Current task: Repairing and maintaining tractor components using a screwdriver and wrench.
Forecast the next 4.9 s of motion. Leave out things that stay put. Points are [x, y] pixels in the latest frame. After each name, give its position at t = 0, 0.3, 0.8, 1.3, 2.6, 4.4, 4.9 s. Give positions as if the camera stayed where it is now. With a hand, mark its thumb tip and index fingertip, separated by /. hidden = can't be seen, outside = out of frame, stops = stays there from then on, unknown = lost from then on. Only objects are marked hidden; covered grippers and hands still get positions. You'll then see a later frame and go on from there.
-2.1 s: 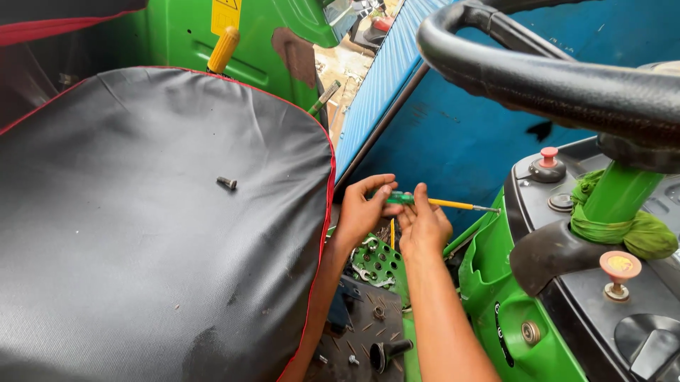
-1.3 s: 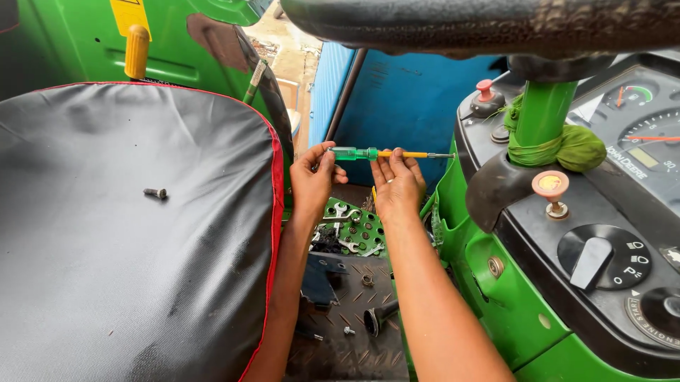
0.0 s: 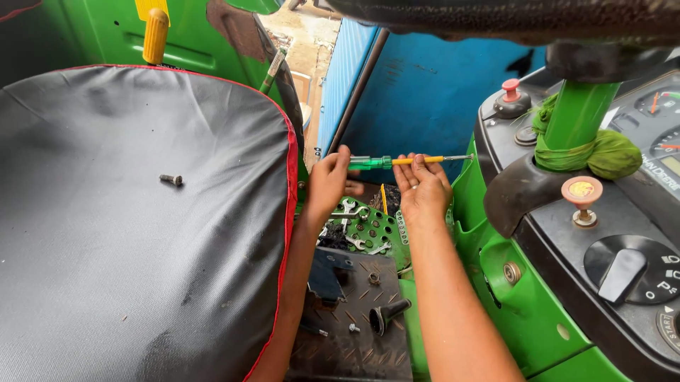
green-handled screwdriver with yellow shaft: [404, 161] [402, 161] [403, 159] [399, 162] [376, 178] hidden hidden
small dark screw: [472, 157] [472, 157] [472, 157] [472, 157] [458, 153] [371, 130] [114, 123]
left hand: [345, 150]/[355, 167] [348, 153]/[354, 163] [350, 156]/[355, 166] [349, 163]/[352, 164] [420, 172]/[427, 156] [379, 133]/[392, 139] [273, 146]/[297, 152]
right hand: [417, 158]/[422, 156] [420, 156]/[427, 150] [419, 161]/[426, 151] [416, 159]/[425, 148] [400, 163]/[410, 150] unknown

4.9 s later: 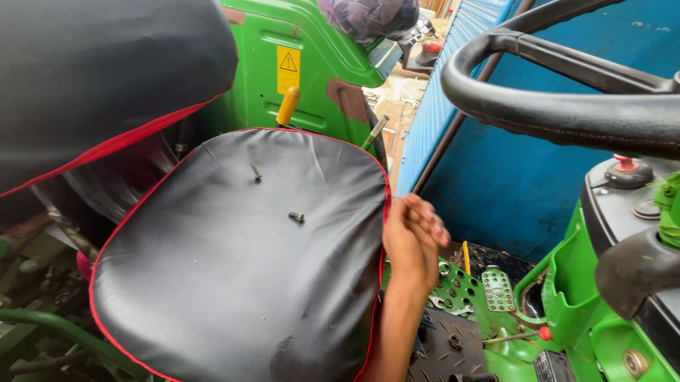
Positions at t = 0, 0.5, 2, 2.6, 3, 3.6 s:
green-handled screwdriver with yellow shaft: hidden outside [504, 287] [508, 283] [508, 283] [512, 289]
left hand: [397, 198]/[418, 205] [486, 357]/outside [472, 286]/[477, 279] [448, 256]/[464, 266] [438, 256]/[446, 264] [461, 282]/[459, 274]

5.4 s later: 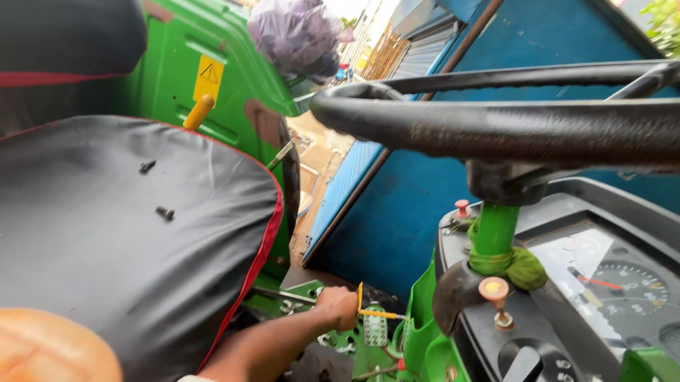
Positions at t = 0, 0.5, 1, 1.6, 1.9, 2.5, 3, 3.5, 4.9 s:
green-handled screwdriver with yellow shaft: [363, 312] [369, 295] [368, 294] [370, 302] [367, 309] [373, 312] [373, 311] [374, 311] [369, 294]
left hand: [353, 321]/[350, 315] [357, 307]/[351, 293] [357, 303]/[351, 287] [355, 317]/[359, 303] [347, 323]/[347, 320] [348, 319]/[347, 317] [346, 321]/[346, 318] [351, 320]/[354, 320] [345, 281]/[348, 294]

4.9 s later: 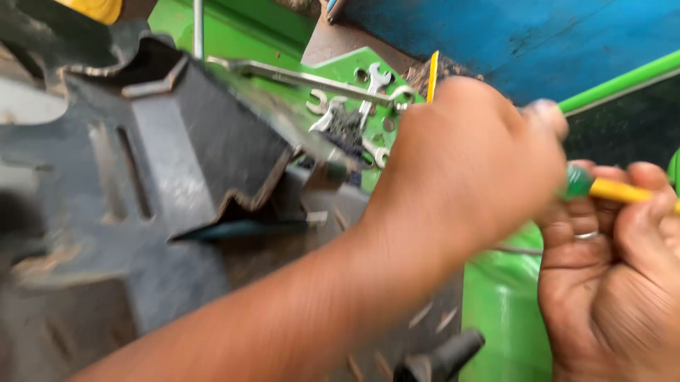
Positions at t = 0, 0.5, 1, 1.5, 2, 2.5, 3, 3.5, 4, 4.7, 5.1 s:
green-handled screwdriver with yellow shaft: [603, 189] [595, 126] [661, 153] [589, 206] [632, 179] [607, 202] [615, 204] [592, 196] [586, 195] [566, 183] [578, 172]
left hand: [543, 125]/[520, 169] outside/[561, 54] outside [437, 49]/[479, 36] outside/[502, 8] [497, 72]/[472, 106] [451, 157]/[434, 172] [490, 103]/[432, 177] [498, 129]/[443, 184] [464, 169]/[462, 151] [477, 91]/[423, 167]
right hand: [658, 197]/[649, 178] [605, 188]/[595, 155] [494, 138]/[503, 89] [457, 169]/[462, 175] [523, 140]/[538, 90] [477, 196]/[471, 172] [457, 203]/[475, 156] [559, 178]/[563, 141] [569, 170]/[563, 161] [543, 134]/[524, 152] [556, 155]/[559, 124]

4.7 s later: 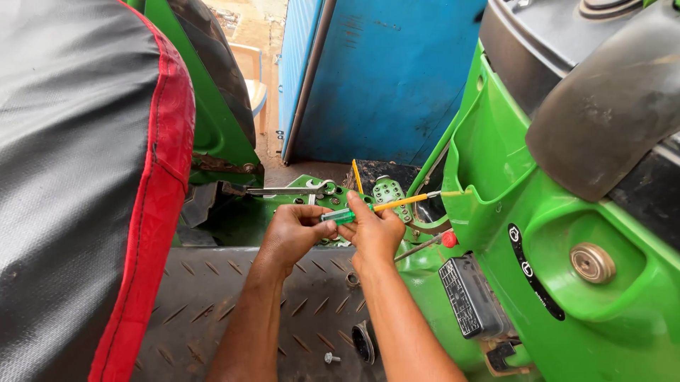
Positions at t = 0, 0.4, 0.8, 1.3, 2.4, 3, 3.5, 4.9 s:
left hand: [335, 227]/[335, 218] [320, 196]/[323, 234] [324, 205]/[328, 224] [327, 208]/[331, 208] [317, 192]/[320, 223] [320, 200]/[324, 226] [323, 204]/[325, 233] [332, 205]/[332, 225]
right hand: [355, 196]/[361, 203] [355, 206]/[357, 190] [354, 195]/[360, 202] [351, 196]/[356, 200] [351, 204]/[356, 197] [355, 207]/[361, 198] [368, 200]/[371, 189] [368, 203]/[370, 197]

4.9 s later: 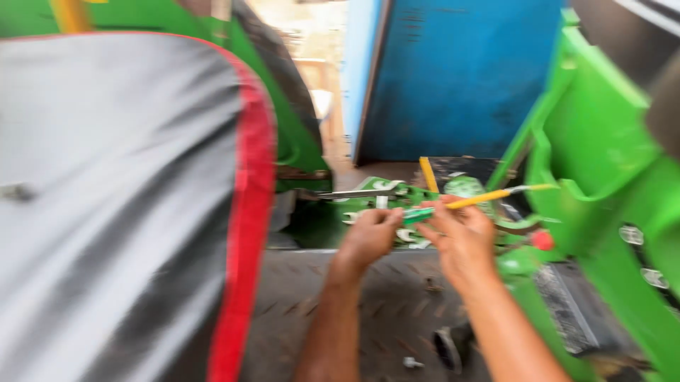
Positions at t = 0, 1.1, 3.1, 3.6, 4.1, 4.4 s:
green-handled screwdriver with yellow shaft: [454, 205] [458, 209] hidden hidden [514, 381] [465, 228]
left hand: [398, 207]/[400, 227] [411, 202]/[407, 238] [526, 153]/[544, 166] [519, 173]/[518, 172] [497, 185]/[501, 198] [436, 206]/[448, 231]

